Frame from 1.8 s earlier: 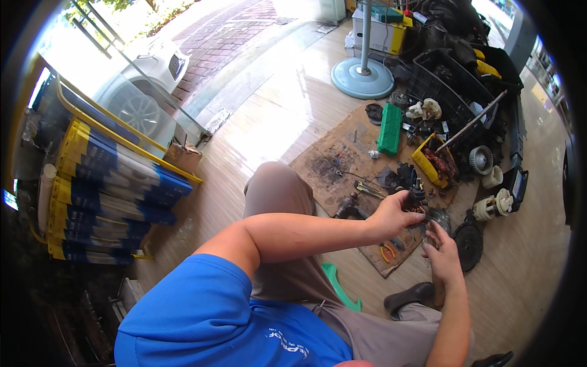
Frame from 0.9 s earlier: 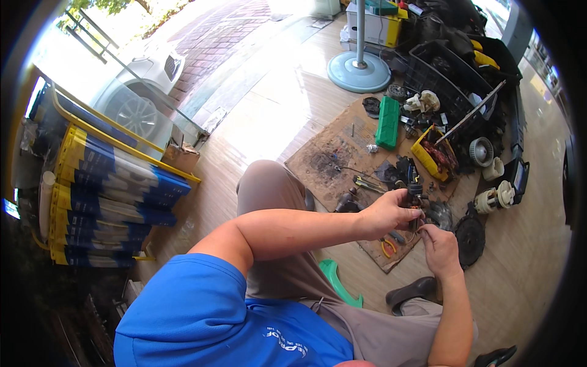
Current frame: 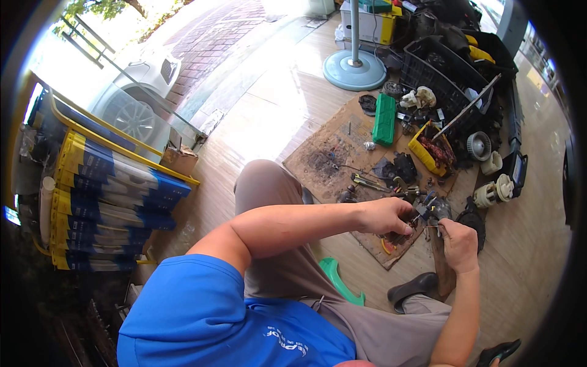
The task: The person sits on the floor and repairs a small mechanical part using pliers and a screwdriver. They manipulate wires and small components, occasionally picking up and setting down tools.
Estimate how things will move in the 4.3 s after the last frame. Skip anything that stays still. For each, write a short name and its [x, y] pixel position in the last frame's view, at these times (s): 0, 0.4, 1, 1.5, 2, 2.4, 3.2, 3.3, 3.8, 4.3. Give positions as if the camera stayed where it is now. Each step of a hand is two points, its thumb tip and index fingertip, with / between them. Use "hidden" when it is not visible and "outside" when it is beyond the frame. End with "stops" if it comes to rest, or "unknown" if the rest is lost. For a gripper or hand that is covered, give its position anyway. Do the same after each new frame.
small motor armature with black cap: [417, 213] [404, 200] [389, 156] [384, 159] [412, 197] [404, 189] [396, 173] [395, 173] [397, 177] [412, 198]
left hand: [411, 236]/[414, 232] [400, 224]/[395, 205] [401, 158]/[399, 153] [396, 164]/[394, 155] [417, 211]/[419, 199] [410, 201]/[413, 189] [405, 179]/[405, 171] [404, 178]/[405, 170] [406, 182]/[406, 175] [415, 212]/[420, 199]
right hand: [439, 229]/[440, 229] [442, 234]/[441, 232] [438, 231]/[437, 227] [460, 253]/[462, 251] [419, 223]/[416, 207] [420, 227]/[418, 231] [455, 244]/[456, 244] [460, 246]/[461, 246] [463, 265]/[467, 262] [418, 222]/[416, 202]

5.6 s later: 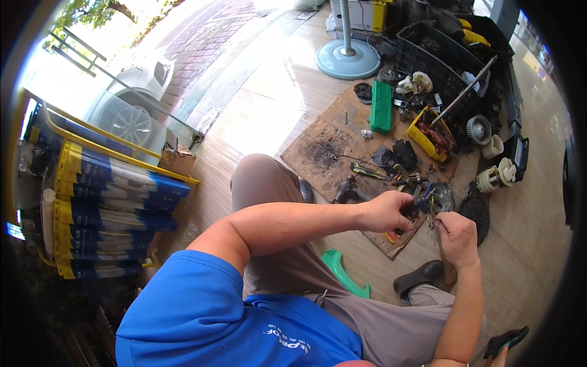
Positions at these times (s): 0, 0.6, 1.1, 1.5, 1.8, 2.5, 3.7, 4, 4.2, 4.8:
small motor armature with black cap: [416, 207] [390, 159] [395, 151] [384, 139] [378, 128] [387, 134] [411, 187] [411, 190] [414, 187] [415, 185]
left hand: [412, 229]/[416, 218] [404, 168]/[400, 161] [403, 153]/[405, 147] [391, 138]/[393, 135] [383, 130]/[387, 128] [389, 137]/[394, 132] [412, 190]/[419, 183] [413, 189]/[420, 186] [414, 189]/[423, 186] [414, 201]/[424, 182]
right hand: [437, 224]/[440, 222] [437, 224]/[439, 222] [447, 211]/[447, 209] [448, 209]/[447, 205] [455, 210]/[455, 207] [466, 231]/[469, 224] [423, 217]/[424, 206] [425, 219]/[427, 213] [428, 218]/[431, 215] [428, 221]/[433, 215]

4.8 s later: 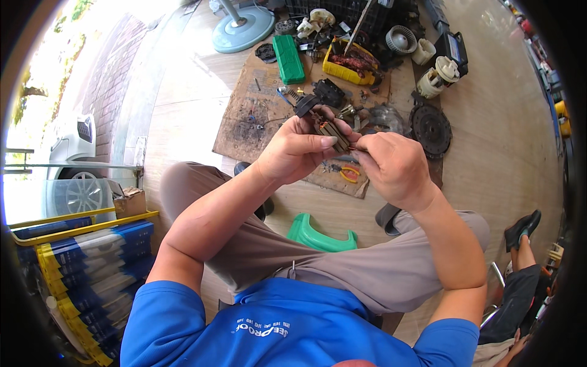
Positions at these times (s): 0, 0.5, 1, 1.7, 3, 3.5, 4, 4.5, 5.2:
small motor armature with black cap: [323, 123] [320, 129] [321, 127] [329, 123] [328, 130] [340, 157] [340, 159] [339, 158] [335, 157]
thin copper wire strand: hidden hidden hidden hidden [351, 140] [348, 159] [343, 156] stops
left hand: [329, 141]/[333, 115] [324, 148]/[326, 119] [333, 152]/[337, 123] [324, 119]/[333, 111] [324, 119]/[334, 126] [327, 147]/[343, 148] [331, 148]/[344, 151] [334, 149]/[344, 150] [330, 146]/[341, 148]
right hand: [361, 154]/[362, 146] [361, 156]/[363, 152] [365, 154]/[363, 147] [348, 150]/[351, 147] [353, 144]/[354, 142] [353, 163]/[354, 159] [354, 165]/[354, 159] [354, 161]/[353, 156] [355, 162]/[350, 152]

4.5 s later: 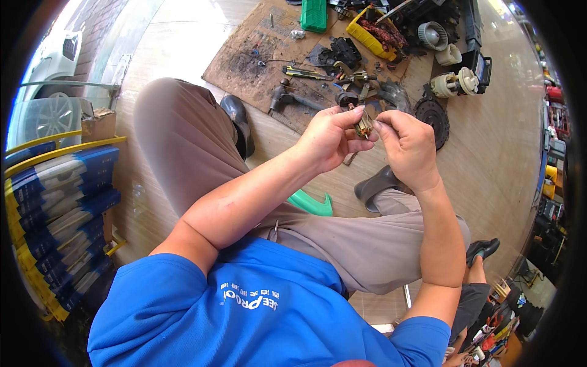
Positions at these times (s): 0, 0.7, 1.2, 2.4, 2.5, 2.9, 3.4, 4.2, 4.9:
small motor armature with black cap: [358, 117] [353, 115] [351, 116] [351, 115] [351, 116] [351, 111] [352, 104] [353, 103] [339, 135]
thin copper wire strand: [371, 117] [367, 115] [365, 116] [365, 120] [366, 121] [370, 123] [371, 130] [378, 129] [359, 163]
left hand: [357, 107]/[366, 111] [351, 102]/[360, 108] [354, 103]/[359, 109] [348, 102]/[360, 113] [347, 103]/[360, 112] [347, 103]/[353, 105] [348, 100]/[356, 93] [355, 105]/[358, 93] [351, 160]/[348, 132]
right hand: [379, 126]/[379, 121] [378, 126]/[378, 115] [373, 130]/[372, 122] [374, 128]/[371, 119] [375, 128]/[371, 118] [375, 129]/[379, 127] [372, 134]/[378, 133] [378, 133]/[381, 129] [362, 169]/[365, 168]

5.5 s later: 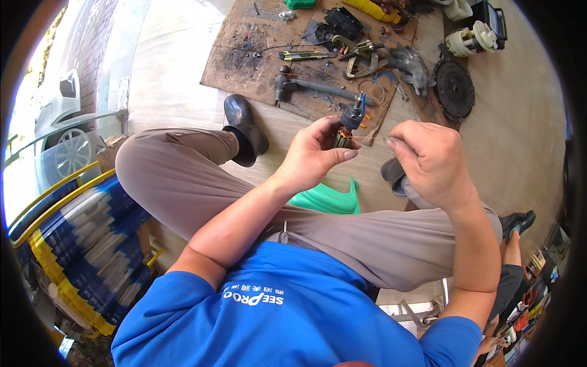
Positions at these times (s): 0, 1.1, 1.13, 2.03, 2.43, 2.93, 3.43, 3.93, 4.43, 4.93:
small motor armature with black cap: [348, 128] [322, 103] [318, 100] [302, 85] [305, 89] [322, 96] [336, 95] [342, 103] [336, 99] [343, 105]
thin copper wire strand: [371, 138] [382, 138] [382, 136] [396, 111] [409, 123] [413, 112] [412, 108] stops
left hand: [353, 154]/[351, 122] [343, 126]/[335, 101] [341, 123]/[331, 98] [288, 84]/[304, 73] [304, 95]/[312, 73] [331, 116]/[338, 83] [347, 118]/[348, 96] [354, 122]/[351, 106] [349, 114]/[340, 100] [349, 118]/[350, 105]
right hand: [391, 143]/[398, 141] [406, 153]/[415, 152] [407, 153]/[415, 152] [425, 133]/[430, 133] [438, 135]/[445, 134] [473, 132]/[481, 135] [479, 127]/[486, 132] [479, 122]/[486, 126] [475, 120]/[481, 121] [478, 120]/[484, 121]

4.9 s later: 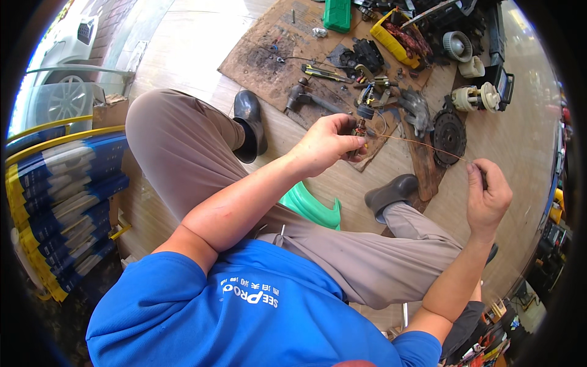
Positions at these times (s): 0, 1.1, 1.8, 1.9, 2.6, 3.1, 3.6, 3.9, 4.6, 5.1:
small motor armature with black cap: [361, 128] [368, 137] [367, 130] [367, 129] [374, 137] [374, 142] [375, 140] [374, 141] [379, 140] [375, 136]
thin copper wire strand: [419, 143] [430, 152] [429, 148] [428, 146] [436, 149] [436, 148] [427, 136] [434, 137] [434, 132] [438, 139]
left hand: [365, 140]/[366, 129] [364, 145]/[372, 139] [368, 144]/[372, 133] [367, 144]/[371, 131] [373, 156]/[375, 139] [375, 159]/[377, 143] [373, 157]/[373, 143] [372, 162]/[377, 147] [373, 159]/[379, 148] [371, 151]/[383, 138]
right hand: [471, 164]/[476, 166] [481, 169]/[487, 167] [482, 167]/[488, 168] [482, 167]/[486, 167] [404, 165]/[403, 140] [387, 158]/[387, 152] [382, 158]/[382, 154] [384, 157]/[384, 155] [387, 156]/[386, 153] [377, 162]/[377, 154]

